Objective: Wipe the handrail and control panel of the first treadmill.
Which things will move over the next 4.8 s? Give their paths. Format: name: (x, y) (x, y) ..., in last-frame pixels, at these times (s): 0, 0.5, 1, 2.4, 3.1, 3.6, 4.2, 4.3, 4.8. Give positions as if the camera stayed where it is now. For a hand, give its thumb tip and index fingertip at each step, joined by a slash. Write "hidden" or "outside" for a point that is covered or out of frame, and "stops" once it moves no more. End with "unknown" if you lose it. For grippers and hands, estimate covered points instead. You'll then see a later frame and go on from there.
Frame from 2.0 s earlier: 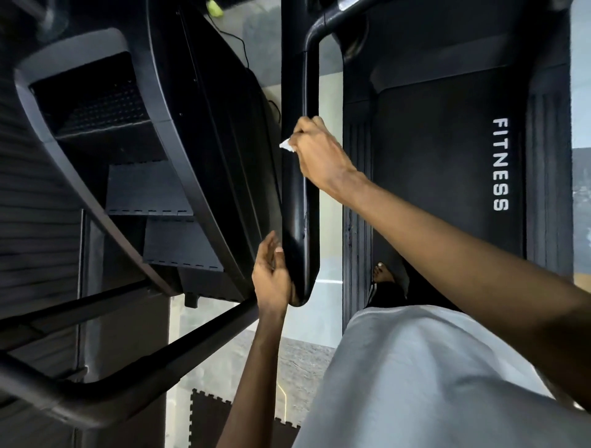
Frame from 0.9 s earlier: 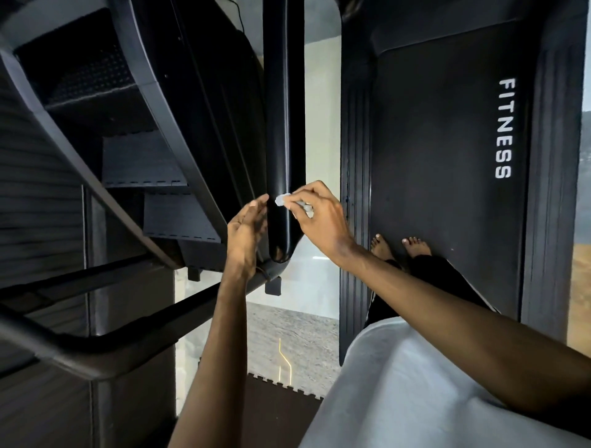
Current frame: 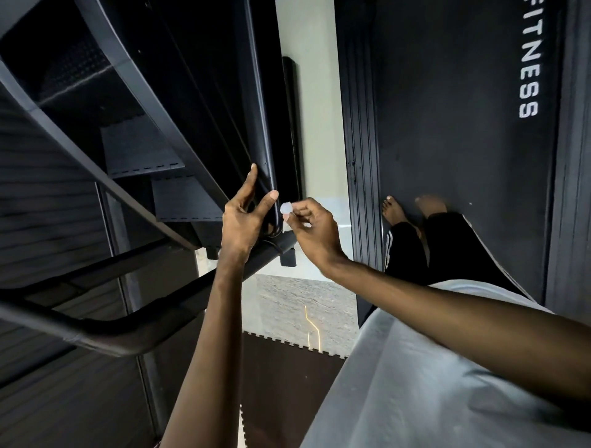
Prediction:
small white wipe: (286, 209) (300, 191) (294, 137) (282, 80) (261, 5) outside outside outside outside
left hand: (279, 194)/(258, 167) (280, 187)/(257, 167) (276, 164)/(252, 138) (256, 102)/(240, 75) (255, 63)/(235, 36) (253, 7)/outside outside outside outside
right hand: (286, 215)/(289, 212) (298, 197)/(298, 194) (291, 143)/(292, 141) (279, 76)/(280, 80) (266, 9)/(261, 1) outside outside outside outside

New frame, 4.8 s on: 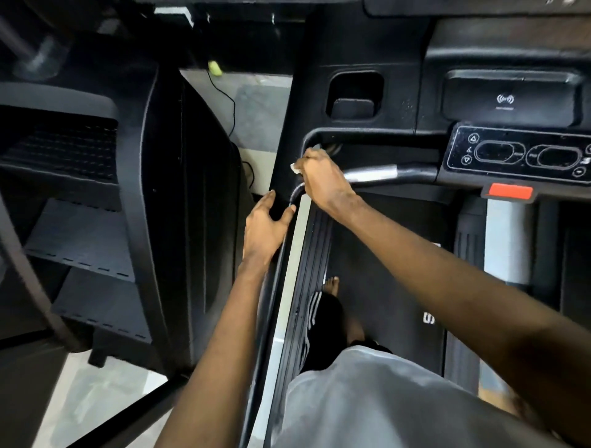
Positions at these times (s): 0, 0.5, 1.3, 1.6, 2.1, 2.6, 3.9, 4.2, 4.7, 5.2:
small white wipe: (295, 168) (291, 150) (292, 138) (301, 121) (292, 117) (298, 88) (353, 86) (348, 75) (339, 109) (343, 106)
left hand: (292, 206)/(271, 192) (293, 180)/(274, 172) (292, 177)/(271, 170) (293, 176)/(271, 168) (298, 164)/(275, 158) (300, 148)/(275, 140) (321, 130)/(314, 110) stops
right hand: (311, 175)/(296, 166) (309, 155)/(293, 150) (313, 144)/(295, 138) (320, 128)/(302, 121) (309, 123)/(292, 123) (312, 95)/(300, 93) (361, 84)/(356, 83) (360, 78)/(352, 78) (343, 116)/(337, 119) (348, 104)/(351, 106)

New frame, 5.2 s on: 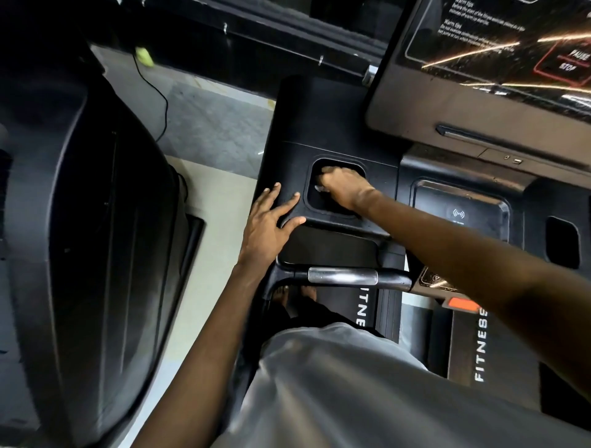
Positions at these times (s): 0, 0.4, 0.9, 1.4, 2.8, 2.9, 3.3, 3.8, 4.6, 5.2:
small white wipe: (320, 188) (331, 205) (320, 203) (334, 221) outside outside outside outside outside outside
left hand: (301, 218)/(294, 194) (302, 219)/(295, 195) (302, 219)/(295, 195) (290, 230)/(286, 207) (559, 290)/(575, 270) outside outside outside outside outside
right hand: (326, 187)/(328, 187) (347, 204)/(343, 212) (333, 206)/(327, 206) (347, 227)/(339, 219) outside outside outside outside outside outside

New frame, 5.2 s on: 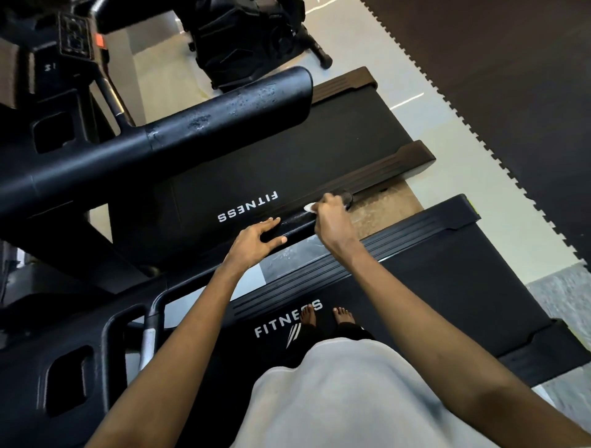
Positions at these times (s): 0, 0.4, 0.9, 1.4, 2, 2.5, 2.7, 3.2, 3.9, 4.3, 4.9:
small white wipe: (310, 208) (331, 193) (346, 212) (336, 224) (331, 189) (325, 190) (329, 195) (329, 188) (325, 192) (335, 190) (296, 200)
left hand: (286, 240)/(278, 218) (294, 232)/(289, 213) (295, 233)/(292, 214) (295, 233)/(292, 214) (303, 225)/(296, 206) (310, 221)/(295, 207) (310, 221)/(294, 210) (311, 221)/(293, 215) (324, 215)/(293, 240) stops
right hand: (327, 213)/(316, 210) (350, 200)/(340, 201) (343, 216)/(348, 214) (333, 227)/(334, 223) (346, 191)/(341, 191) (335, 189)/(329, 192) (336, 191)/(333, 196) (339, 185)/(332, 191) (329, 189)/(323, 194) (337, 183)/(325, 195) (304, 194)/(298, 207)

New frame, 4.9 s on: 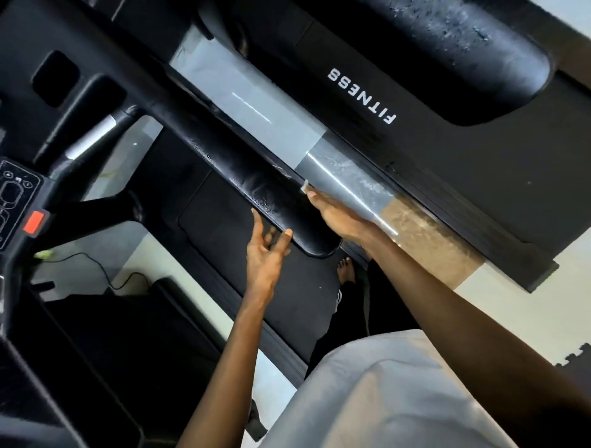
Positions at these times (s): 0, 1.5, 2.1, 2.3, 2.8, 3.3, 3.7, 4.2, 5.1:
small white wipe: (305, 187) (285, 213) (320, 229) (330, 208) (326, 211) (314, 187) (293, 181) (254, 186) (289, 166)
left hand: (290, 232)/(256, 210) (254, 239)/(249, 227) (279, 223)/(266, 219) (282, 218)/(277, 214) (282, 217)/(277, 212) (283, 218)/(272, 216) (282, 219)/(274, 213) (272, 230)/(261, 216) (251, 197)/(238, 193)
right hand: (310, 195)/(304, 190) (303, 243)/(291, 210) (334, 263)/(326, 228) (332, 228)/(330, 209) (328, 235)/(326, 210) (311, 200)/(312, 190) (295, 202)/(292, 184) (270, 218)/(262, 188) (292, 166)/(287, 169)

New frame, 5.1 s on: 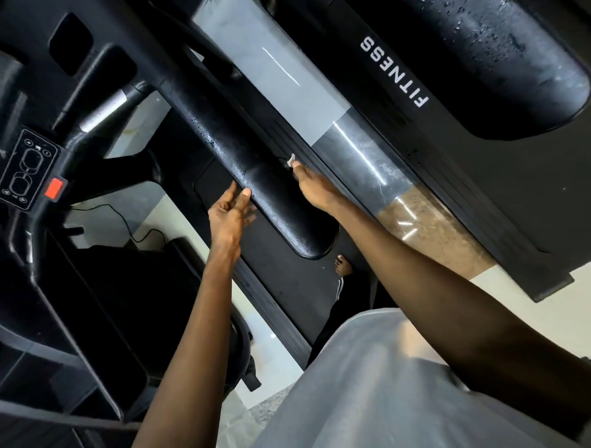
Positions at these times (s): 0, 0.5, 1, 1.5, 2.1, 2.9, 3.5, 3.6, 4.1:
small white wipe: (292, 161) (295, 195) (334, 214) (271, 181) (243, 155) (208, 151) (254, 162) (256, 151) (274, 157)
left hand: (249, 191)/(240, 183) (249, 190)/(239, 183) (250, 190)/(237, 184) (245, 191)/(239, 183) (211, 147)/(212, 146) (196, 131)/(199, 126) (211, 139)/(204, 137) (213, 141)/(207, 139) (213, 144)/(207, 140)
right hand: (294, 163)/(291, 163) (314, 219)/(300, 198) (340, 222)/(332, 215) (282, 189)/(271, 185) (249, 167)/(245, 161) (214, 153)/(210, 154) (264, 169)/(256, 161) (269, 160)/(259, 153) (281, 162)/(277, 157)

